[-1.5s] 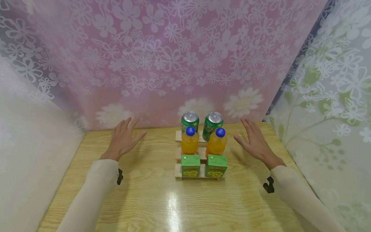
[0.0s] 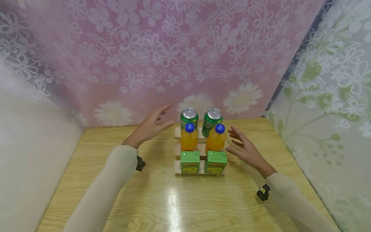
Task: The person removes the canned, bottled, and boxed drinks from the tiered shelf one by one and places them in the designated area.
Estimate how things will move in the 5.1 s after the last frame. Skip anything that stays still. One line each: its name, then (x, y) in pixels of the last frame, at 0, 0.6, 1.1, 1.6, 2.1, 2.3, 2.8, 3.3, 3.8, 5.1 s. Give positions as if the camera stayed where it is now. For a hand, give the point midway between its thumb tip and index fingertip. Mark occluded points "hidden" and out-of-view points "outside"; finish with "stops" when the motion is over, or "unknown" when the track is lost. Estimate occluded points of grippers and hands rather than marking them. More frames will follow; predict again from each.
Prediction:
green soda can: (189, 120) (189, 120) (189, 120) (189, 120) (189, 119) (189, 119) (187, 118) (176, 118) (159, 118) (126, 127)
left hand: (177, 113) (185, 113) (190, 113) (193, 114) (193, 115) (193, 115) (192, 114) (181, 111) (162, 111) (129, 121)
right hand: (232, 136) (227, 145) (226, 148) stops

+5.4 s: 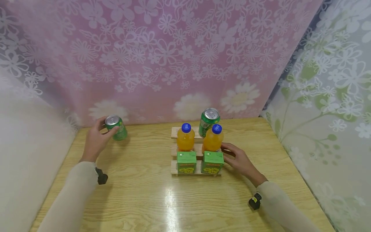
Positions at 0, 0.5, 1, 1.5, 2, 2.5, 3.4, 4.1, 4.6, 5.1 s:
green soda can: (117, 128) (108, 131) (102, 133) (98, 136) (98, 137) stops
left hand: (118, 122) (110, 124) (103, 126) (99, 129) (98, 130) (99, 132) (97, 130) (111, 122) (128, 120) (144, 117)

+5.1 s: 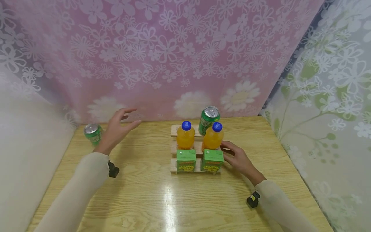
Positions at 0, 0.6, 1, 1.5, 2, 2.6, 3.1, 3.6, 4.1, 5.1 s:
green soda can: (209, 120) (209, 120) (209, 120) (209, 120) (209, 120) (209, 120) (210, 120) (210, 120) (210, 120) (202, 116)
left hand: (144, 115) (162, 112) (174, 112) (187, 109) (200, 108) (210, 111) (216, 113) (218, 115) (218, 116) (210, 110)

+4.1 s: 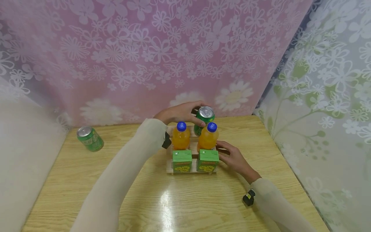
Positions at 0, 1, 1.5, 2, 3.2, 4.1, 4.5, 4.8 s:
green soda can: (205, 120) (197, 116) (185, 114) (170, 114) (132, 122) (118, 129) (117, 132) (117, 134)
left hand: (212, 116) (205, 110) (190, 108) (176, 108) (139, 115) (124, 122) (123, 125) (122, 126)

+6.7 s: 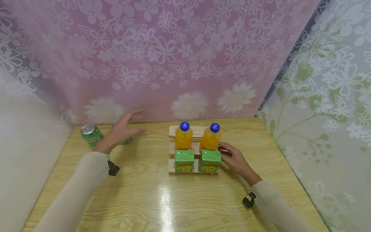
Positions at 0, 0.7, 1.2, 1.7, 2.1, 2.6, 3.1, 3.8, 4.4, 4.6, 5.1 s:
orange drink bottle with blue cap: (184, 137) (184, 137) (184, 137) (184, 137) (184, 137) (184, 137) (184, 137) (182, 135) (173, 132) (168, 130) (153, 131)
left hand: (149, 119) (170, 126) (180, 130) (190, 132) (192, 133) (194, 133) (194, 133) (192, 130) (183, 124) (178, 123) (163, 124)

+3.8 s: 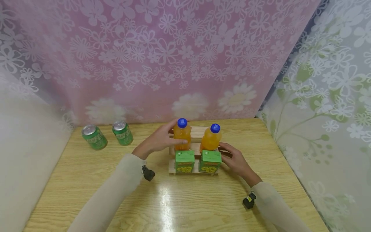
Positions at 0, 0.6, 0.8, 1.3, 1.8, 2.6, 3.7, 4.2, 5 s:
orange drink bottle with blue cap: (182, 135) (173, 132) (168, 131) (154, 132) (139, 134) (114, 141) (84, 146) (72, 150) (67, 154)
left hand: (193, 131) (183, 125) (179, 124) (164, 125) (149, 127) (121, 133) (90, 138) (79, 141) (72, 145)

